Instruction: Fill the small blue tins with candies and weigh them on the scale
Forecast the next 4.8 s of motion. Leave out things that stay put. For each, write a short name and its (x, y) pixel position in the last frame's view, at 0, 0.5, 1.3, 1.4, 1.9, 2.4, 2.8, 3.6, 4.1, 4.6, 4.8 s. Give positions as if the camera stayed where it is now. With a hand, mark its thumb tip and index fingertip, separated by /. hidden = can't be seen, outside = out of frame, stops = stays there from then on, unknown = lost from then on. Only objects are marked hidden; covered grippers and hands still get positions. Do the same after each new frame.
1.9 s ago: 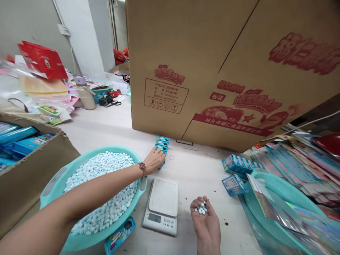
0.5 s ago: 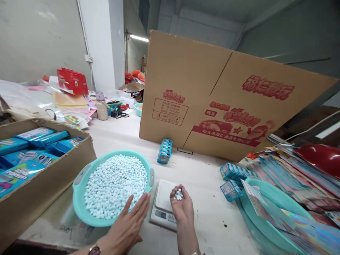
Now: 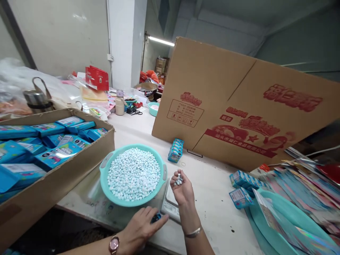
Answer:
small blue candy tin: (156, 218) (126, 166) (168, 195) (182, 201) (182, 188) (183, 182) (183, 182) (188, 182) (188, 177) (188, 177) (186, 181)
handful of pale blue candies: (178, 180) (147, 157) hidden hidden hidden (193, 150) (217, 193) (202, 176) (241, 213) (219, 197) (211, 193)
left hand: (151, 227)/(167, 215) (124, 171)/(130, 149) (167, 199)/(175, 186) (179, 205)/(187, 196) (184, 191)/(186, 180) (160, 184)/(162, 169) (173, 183)/(176, 167) (188, 187)/(190, 175) (169, 169)/(169, 157) (181, 180)/(183, 168) (181, 185)/(183, 176)
right hand: (179, 172)/(179, 173) (144, 155)/(143, 154) (143, 154)/(142, 159) (144, 154)/(143, 158) (141, 150)/(141, 152) (191, 141)/(190, 143) (217, 182)/(218, 185) (209, 166)/(204, 170) (241, 200)/(244, 204) (221, 186)/(219, 188) (214, 183)/(211, 186)

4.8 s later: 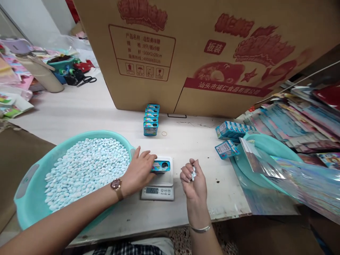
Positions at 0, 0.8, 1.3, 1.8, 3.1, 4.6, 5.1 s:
small blue candy tin: (160, 166) (163, 157) (147, 138) (130, 148) stops
small blue candy tin: hidden hidden hidden hidden hidden (61, 221) outside
small blue candy tin: hidden hidden hidden hidden outside (82, 234) outside
handful of pale blue candies: (193, 173) (188, 175) (186, 178) (117, 175) hidden hidden hidden
left hand: (154, 173)/(157, 159) (161, 159)/(161, 149) (147, 139)/(146, 128) outside unknown
right hand: (196, 159)/(192, 162) (188, 161)/(185, 162) (185, 166)/(183, 166) (108, 163)/(111, 162) outside (81, 246)/(102, 181) unknown

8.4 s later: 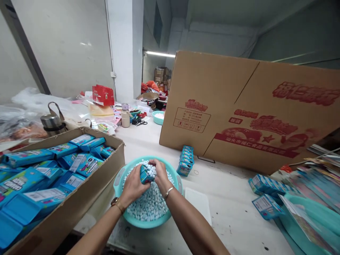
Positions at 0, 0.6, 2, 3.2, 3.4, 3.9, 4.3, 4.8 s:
small blue candy tin: (146, 171) (145, 178) (148, 182) (147, 170) (148, 175) (147, 172) (144, 170) (140, 171)
small blue candy tin: (145, 177) (144, 185) (149, 188) (148, 177) (148, 182) (147, 180) (145, 177) (141, 179)
left hand: (147, 183)/(144, 167) (149, 186)/(143, 170) (146, 190)/(146, 179) (149, 184)/(143, 169) (149, 185)/(143, 168) (152, 183)/(145, 168) (151, 183)/(144, 168) (148, 184)/(140, 167)
right hand: (154, 163)/(150, 163) (155, 163)/(150, 165) (152, 170)/(151, 174) (151, 162)/(150, 165) (152, 162)/(150, 164) (158, 158)/(153, 161) (156, 156)/(151, 161) (164, 155)/(157, 157)

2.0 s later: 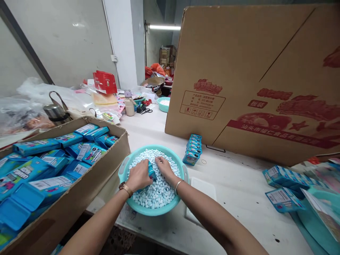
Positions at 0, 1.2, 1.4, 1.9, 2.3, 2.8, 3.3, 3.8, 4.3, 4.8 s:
small blue candy tin: (151, 169) (150, 158) (151, 162) (149, 160) (146, 158) (142, 158) (147, 163) (135, 172) (142, 166) (149, 160)
small blue candy tin: (152, 175) (151, 164) (151, 169) (149, 168) (147, 165) (143, 167) (146, 173) (131, 183) (141, 175) (149, 169)
left hand: (149, 177)/(149, 166) (152, 172)/(145, 157) (151, 172)/(145, 156) (154, 171)/(147, 156) (153, 171)/(146, 156) (150, 172)/(142, 155) (152, 179)/(144, 158) (137, 188)/(132, 164) unknown
right hand: (156, 157)/(155, 161) (154, 150)/(152, 153) (155, 150)/(153, 152) (160, 146)/(155, 149) (158, 145)/(153, 149) (167, 143)/(159, 145) (160, 147)/(150, 149) (151, 191)/(150, 177) (164, 151)/(164, 153) (164, 144)/(162, 145)

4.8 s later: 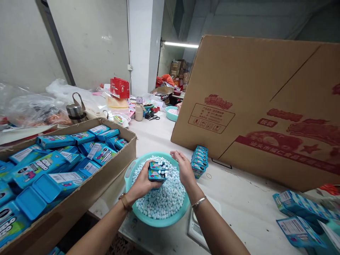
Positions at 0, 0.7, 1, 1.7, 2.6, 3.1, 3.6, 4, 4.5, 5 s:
small blue candy tin: (157, 166) (163, 172) (192, 180) (217, 201) (213, 202) (213, 202) (213, 202) (214, 201) (228, 204) (230, 202)
small blue candy tin: (157, 175) (162, 183) (194, 193) (223, 210) (197, 215) (185, 217) (181, 224) stops
left hand: (162, 184)/(157, 162) (168, 191)/(161, 166) (200, 207)/(191, 174) (227, 221)/(218, 194) unknown
right hand: (174, 152)/(171, 153) (188, 158)/(175, 159) (220, 179)/(207, 174) (252, 208)/(239, 202) (149, 191)/(150, 188) (166, 174)/(166, 172) (194, 179)/(188, 175) (246, 204)/(237, 198) (242, 198)/(239, 198) (246, 199)/(242, 198)

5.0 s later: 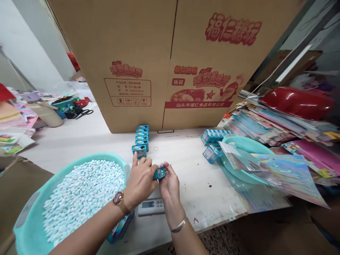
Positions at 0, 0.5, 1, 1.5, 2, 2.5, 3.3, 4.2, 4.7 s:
small blue candy tin: (159, 174) (160, 172) (161, 164) (166, 160) (163, 137) stops
small blue candy tin: (121, 227) (121, 227) (121, 227) (121, 227) (121, 227) (121, 227) (133, 229) (155, 180) (155, 180)
left hand: (153, 177)/(158, 172) (154, 175)/(159, 168) (154, 167)/(157, 162) (161, 163)/(162, 159) (158, 138)/(159, 134) (141, 145)/(138, 129) (124, 254)/(134, 237) unknown
right hand: (168, 164)/(167, 164) (161, 163)/(160, 164) (174, 159)/(175, 157) (173, 150)/(173, 148) (186, 157)/(187, 155) (189, 166)/(190, 165) (177, 188)/(178, 184) (200, 177)/(201, 176) (202, 180)/(204, 178)

